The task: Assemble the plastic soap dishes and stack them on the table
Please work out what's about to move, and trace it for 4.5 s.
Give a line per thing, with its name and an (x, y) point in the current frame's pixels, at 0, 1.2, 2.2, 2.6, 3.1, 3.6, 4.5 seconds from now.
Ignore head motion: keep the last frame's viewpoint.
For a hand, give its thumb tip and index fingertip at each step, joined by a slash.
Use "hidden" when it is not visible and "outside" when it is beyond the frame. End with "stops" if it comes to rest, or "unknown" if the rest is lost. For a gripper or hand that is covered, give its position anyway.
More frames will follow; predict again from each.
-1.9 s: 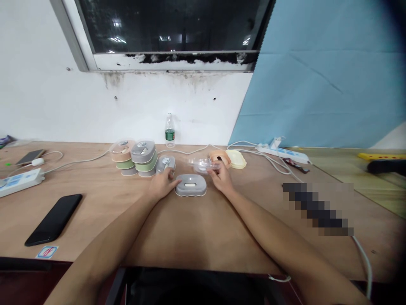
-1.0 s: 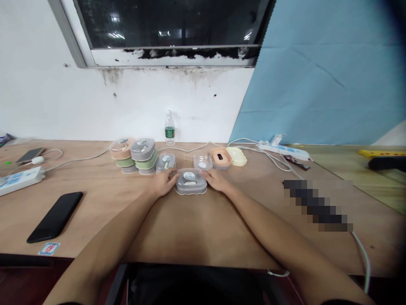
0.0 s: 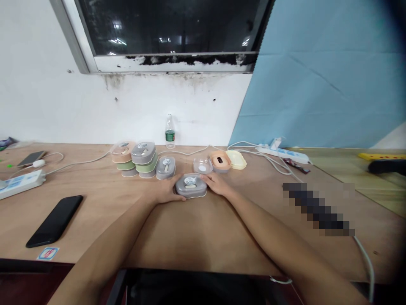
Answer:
gray soap dish body: (191, 187) (170, 164) (165, 163) stops
clear plastic lid: (191, 181) (170, 159) (165, 157) stops
cream soap dish base: (237, 158) (237, 158) (237, 158) (236, 157) (236, 158) (228, 154) (198, 194)
left hand: (184, 200)/(183, 173) (171, 173)/(159, 157) (170, 171)/(160, 161) (171, 171)/(163, 160) (190, 192)/(191, 186) (191, 188)/(190, 175) (186, 186)/(188, 184)
right hand: (200, 175)/(208, 185) (199, 177)/(204, 185) (223, 162)/(221, 162) (236, 166)/(236, 162) (235, 168)/(232, 164) (228, 169)/(231, 169) (222, 170)/(223, 166)

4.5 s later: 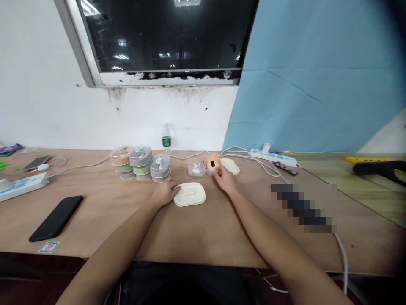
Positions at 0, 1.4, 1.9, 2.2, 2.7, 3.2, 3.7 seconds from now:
cream soap dish base: (190, 194) (187, 204) hidden hidden hidden hidden hidden
peach soap dish insert: (213, 164) (187, 192) stops
clear plastic lid: (196, 169) (196, 169) (196, 169) (197, 170) (187, 174) (187, 185) (187, 184)
left hand: (179, 187)/(182, 186) (176, 184)/(178, 184) (176, 186)/(177, 186) (176, 184)/(174, 179) (176, 179)/(171, 166) (178, 181)/(176, 178) (178, 182)/(176, 180)
right hand: (214, 173)/(215, 169) (197, 184)/(207, 194) (198, 181)/(200, 178) (200, 180)/(201, 175) (200, 180)/(201, 177) (196, 185)/(207, 192) (195, 184)/(206, 192)

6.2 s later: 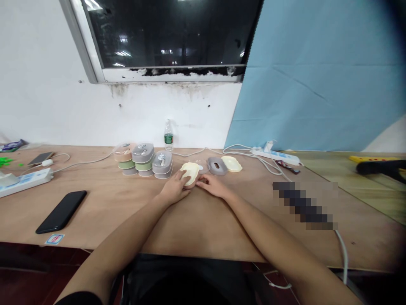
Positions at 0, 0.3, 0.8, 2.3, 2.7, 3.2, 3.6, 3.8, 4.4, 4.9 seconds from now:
peach soap dish insert: (192, 184) hidden hidden (196, 176) (190, 172) (162, 158) stops
clear plastic lid: hidden hidden hidden (198, 173) (191, 169) (162, 153) stops
cream soap dish base: (232, 164) (232, 164) (232, 164) (232, 164) (232, 164) (232, 164) (232, 164) (232, 164) (230, 162) (217, 154)
left hand: (189, 191)/(191, 178) (189, 185)/(189, 177) (190, 189)/(187, 174) (192, 194)/(188, 166) (186, 186)/(187, 171) (166, 167)/(159, 154) (165, 166)/(154, 152) (164, 164)/(153, 152) (190, 189)/(191, 184) (189, 188)/(188, 173)
right hand: (197, 183)/(198, 182) (197, 183)/(198, 170) (197, 182)/(197, 166) (204, 169)/(202, 175) (211, 165)/(200, 170) (198, 175)/(196, 174) (204, 172)/(202, 170) (212, 167)/(212, 163) (231, 172)/(231, 165) (220, 164)/(225, 162)

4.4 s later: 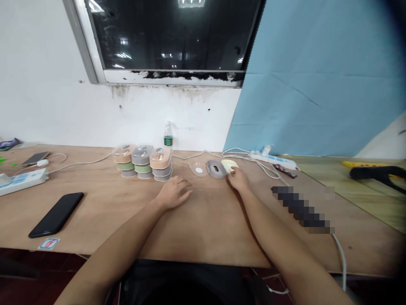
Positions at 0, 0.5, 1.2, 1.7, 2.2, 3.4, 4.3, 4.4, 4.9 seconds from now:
cream soap dish base: (230, 165) (217, 157) (193, 194) (192, 193) (192, 197) (191, 201) hidden hidden hidden
gray soap dish insert: (216, 169) (216, 169) (214, 168) (212, 160) (194, 180) (191, 191) stops
clear plastic lid: (199, 168) (199, 168) (199, 168) (199, 168) (199, 168) (203, 173) (192, 184) stops
left hand: (190, 191)/(191, 186) (189, 191)/(188, 176) (187, 195)/(186, 186) (186, 187)/(182, 170) (185, 182)/(179, 166) (181, 184)/(177, 179) (180, 181)/(180, 176) (179, 181)/(180, 178) (180, 182)/(181, 179)
right hand: (230, 175)/(230, 168) (220, 167)/(225, 165) (212, 174)/(211, 168) (217, 173)/(217, 165) (204, 176)/(202, 169) (205, 177)/(211, 177) (202, 177)/(209, 189) (200, 179)/(208, 190) (201, 183)/(209, 192)

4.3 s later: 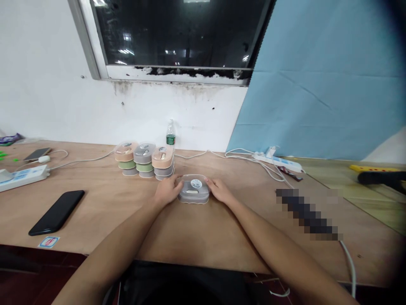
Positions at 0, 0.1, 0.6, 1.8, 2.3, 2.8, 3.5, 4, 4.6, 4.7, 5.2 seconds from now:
gray soap dish insert: (194, 191) (194, 193) (195, 193) (195, 184) (185, 179) (184, 176) (183, 175) (183, 174) (187, 177) (192, 181) (192, 180)
clear plastic lid: (195, 185) (194, 186) (195, 186) (195, 179) (185, 173) (184, 170) (183, 169) (183, 169) (188, 171) (192, 174) (191, 174)
left hand: (182, 181)/(182, 176) (182, 181)/(182, 179) (183, 182)/(184, 179) (189, 195)/(190, 178) (185, 187)/(185, 175) (184, 184)/(187, 176) (188, 192)/(188, 173) (185, 188)/(183, 172) (189, 190)/(188, 175) (191, 191)/(192, 176) (189, 189)/(185, 175)
right hand: (205, 178)/(212, 190) (203, 179)/(211, 192) (204, 184)/(211, 193) (209, 176)/(209, 183) (203, 183)/(208, 190) (200, 185)/(202, 189) (201, 186)/(202, 189) (200, 186)/(201, 189) (201, 184)/(202, 188) (202, 182)/(204, 187) (197, 191)/(197, 174)

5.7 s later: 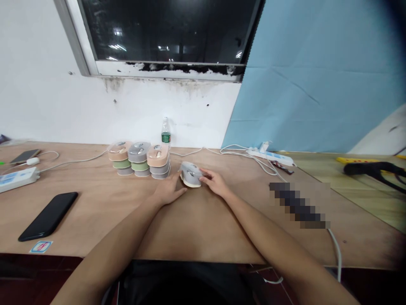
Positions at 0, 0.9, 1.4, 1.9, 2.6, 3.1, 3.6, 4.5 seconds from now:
gray soap dish insert: (192, 176) (190, 178) (191, 178) (191, 178) (191, 178) (191, 178) (191, 178) (187, 167)
clear plastic lid: (191, 169) (206, 163) (206, 163) (206, 166) (206, 158) stops
right hand: (199, 178)/(198, 169) (206, 173)/(207, 174) (206, 171)/(207, 167) (209, 170)/(208, 170) (202, 168)/(203, 161) (240, 165)/(251, 158) (256, 168)/(267, 164) (197, 174)/(194, 169)

